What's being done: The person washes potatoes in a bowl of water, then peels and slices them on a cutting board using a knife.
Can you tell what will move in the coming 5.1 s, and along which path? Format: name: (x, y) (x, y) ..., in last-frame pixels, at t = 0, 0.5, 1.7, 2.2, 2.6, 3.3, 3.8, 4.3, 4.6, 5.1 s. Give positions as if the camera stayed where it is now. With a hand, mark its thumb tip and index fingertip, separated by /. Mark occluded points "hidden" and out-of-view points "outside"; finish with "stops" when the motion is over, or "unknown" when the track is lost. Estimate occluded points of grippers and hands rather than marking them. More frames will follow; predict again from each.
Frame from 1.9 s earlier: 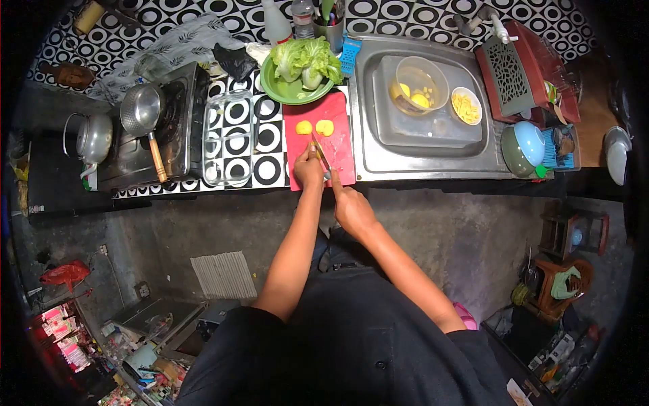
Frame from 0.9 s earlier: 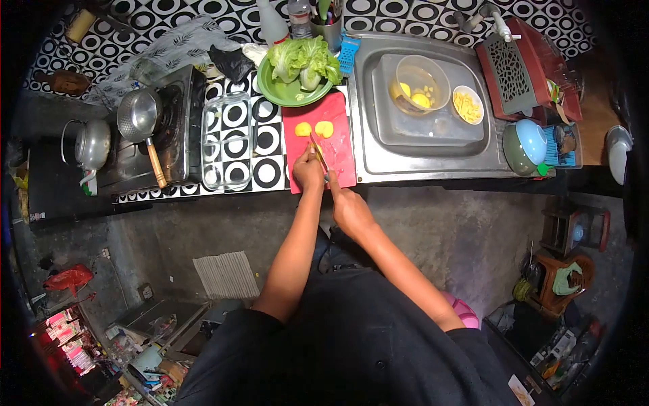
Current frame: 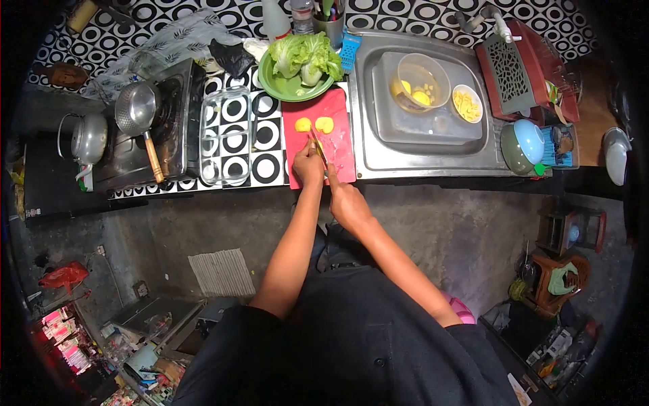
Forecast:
right hand: (337, 198)/(335, 163) (338, 200)/(336, 165) (337, 201)/(336, 167) (329, 192)/(331, 159) (327, 197)/(331, 165) (326, 192)/(330, 161) (324, 188)/(330, 158) (324, 182)/(328, 153) (325, 189)/(329, 160) (320, 178)/(327, 148)

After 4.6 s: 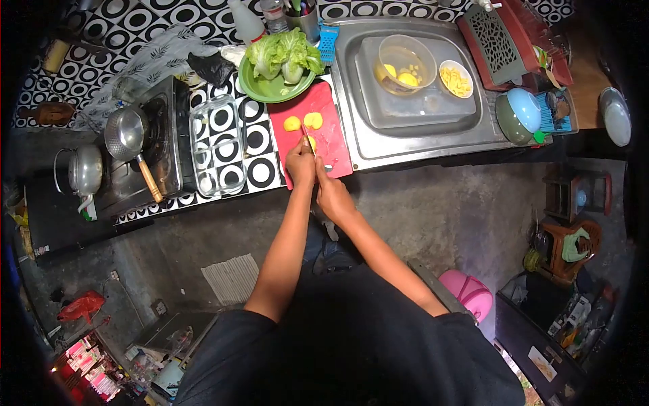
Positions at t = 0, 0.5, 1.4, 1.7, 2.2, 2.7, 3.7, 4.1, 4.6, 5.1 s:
kitchen knife with light blue handle: (312, 149) (309, 143) (314, 148) (312, 149) (315, 155) (315, 156) (323, 163) stops
peeled yellow potato piece: (308, 143) (308, 142) (311, 145) (310, 146) (311, 147) (310, 146) (316, 154) stops
left hand: (306, 142)/(303, 139) (305, 141)/(304, 138) (307, 144)/(306, 141) (307, 144)/(306, 140) (305, 145)/(303, 141) (307, 146)/(305, 142) (315, 154)/(316, 150) (315, 154)/(319, 153) stops
right hand: (321, 186)/(321, 155) (316, 176)/(318, 144) (321, 181)/(322, 149) (320, 177)/(320, 147) (323, 184)/(323, 156) (324, 183)/(323, 157) (336, 182)/(344, 184) (335, 173)/(340, 190) stops

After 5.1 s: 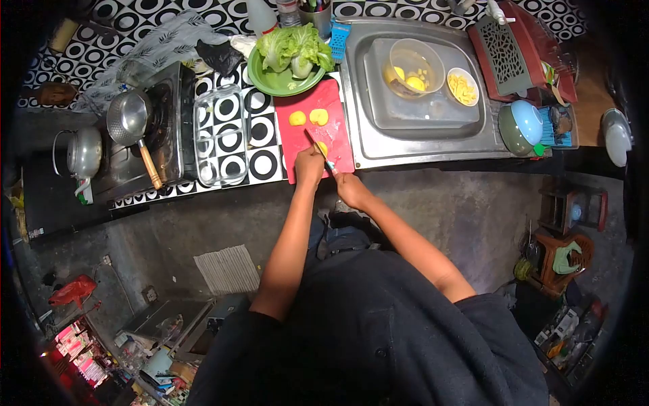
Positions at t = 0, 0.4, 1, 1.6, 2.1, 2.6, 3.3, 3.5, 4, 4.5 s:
left hand: (320, 148)/(325, 151) (319, 147)/(322, 150) (318, 144)/(321, 147) (315, 144)/(321, 146) (315, 143)/(319, 145) (314, 145)/(317, 144) (313, 141)/(314, 144) stops
right hand: (334, 168)/(339, 186) (334, 165)/(339, 186) (331, 165)/(334, 183) (326, 164)/(330, 181) (329, 174)/(331, 190) (336, 179)/(337, 197) (346, 196)/(343, 174) (347, 197)/(344, 173) (339, 190)/(335, 161) (332, 184)/(328, 155)

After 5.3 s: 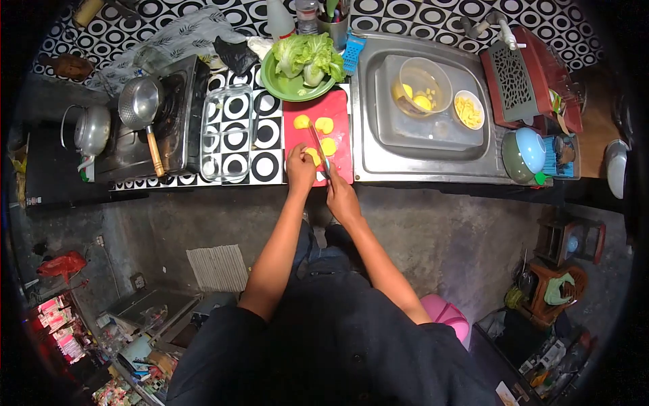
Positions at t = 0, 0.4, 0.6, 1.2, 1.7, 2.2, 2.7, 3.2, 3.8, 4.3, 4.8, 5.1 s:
kitchen knife with light blue handle: (323, 157) (349, 161) (367, 170) (367, 175) (362, 169) (372, 170) (365, 178) (362, 181) (367, 166) (379, 168) (377, 163) (372, 157)
left hand: (305, 153)/(305, 143) (295, 150)/(297, 136) (307, 162)/(308, 144) (312, 157)/(304, 148) (301, 148)/(298, 135) (329, 153)/(328, 145) (328, 155)/(331, 141) (334, 159)/(332, 142) (337, 152)/(333, 149) (335, 155)/(329, 149) (316, 135)/(317, 117) (323, 134)/(330, 119)
right hand: (330, 184)/(333, 160) (358, 189)/(358, 169) (375, 196)/(375, 178) (375, 201)/(375, 184) (368, 193)/(370, 178) (374, 197)/(379, 181) (364, 202)/(369, 187) (361, 205)/(366, 189) (374, 190)/(373, 173) (388, 190)/(385, 174) (385, 185)/(384, 169) (379, 182)/(379, 166)

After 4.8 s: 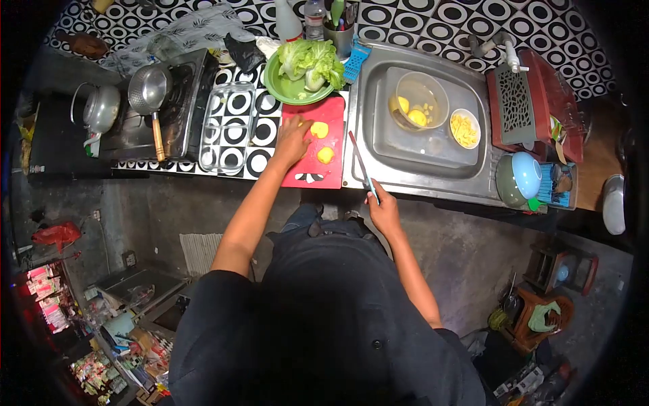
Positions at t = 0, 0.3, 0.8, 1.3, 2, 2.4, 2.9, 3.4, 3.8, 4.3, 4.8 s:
kitchen knife with light blue handle: (364, 172) (359, 166) (353, 166) (338, 167) (333, 172) (296, 182) (307, 171) (316, 176) (317, 181) (314, 188) (322, 200)
peeled yellow potato piece: (297, 150) (297, 150) (297, 150) (297, 150) (297, 150) (297, 150) (307, 143) stops
small thick yellow potato slice: hidden hidden hidden (298, 125) (292, 123) (274, 125) (264, 143) (283, 154) (290, 159) stops
left hand: (310, 138)/(313, 122) (317, 138)/(325, 124) (318, 138)/(323, 122) (291, 136)/(300, 117) (294, 129)/(299, 118) (271, 123)/(276, 119) (264, 147)/(267, 140) (283, 159)/(281, 150) (287, 170)/(291, 149) (289, 165)/(288, 148) (293, 166)/(289, 153)
right hand: (370, 194)/(371, 179) (364, 190)/(366, 175) (351, 189)/(357, 175) (335, 189)/(341, 176) (328, 195)/(335, 181) (307, 208)/(306, 191) (321, 194)/(319, 180) (322, 202)/(323, 187) (320, 209)/(323, 194) (323, 216)/(324, 201) (330, 224)/(328, 210)

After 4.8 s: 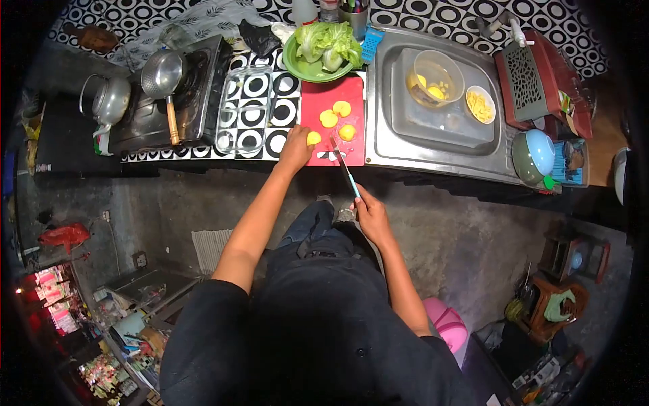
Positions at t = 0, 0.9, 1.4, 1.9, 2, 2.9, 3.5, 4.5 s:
kitchen knife with light blue handle: (348, 174) (322, 160) (314, 156) (314, 151) (315, 152) (318, 153) (321, 144) (312, 118)
right hand: (357, 198)/(354, 185) (325, 179)/(327, 159) (315, 178)/(320, 159) (320, 191)/(322, 160) (319, 188)/(322, 164) (317, 172)/(325, 180) (320, 160)/(327, 169) (313, 136)/(320, 141)

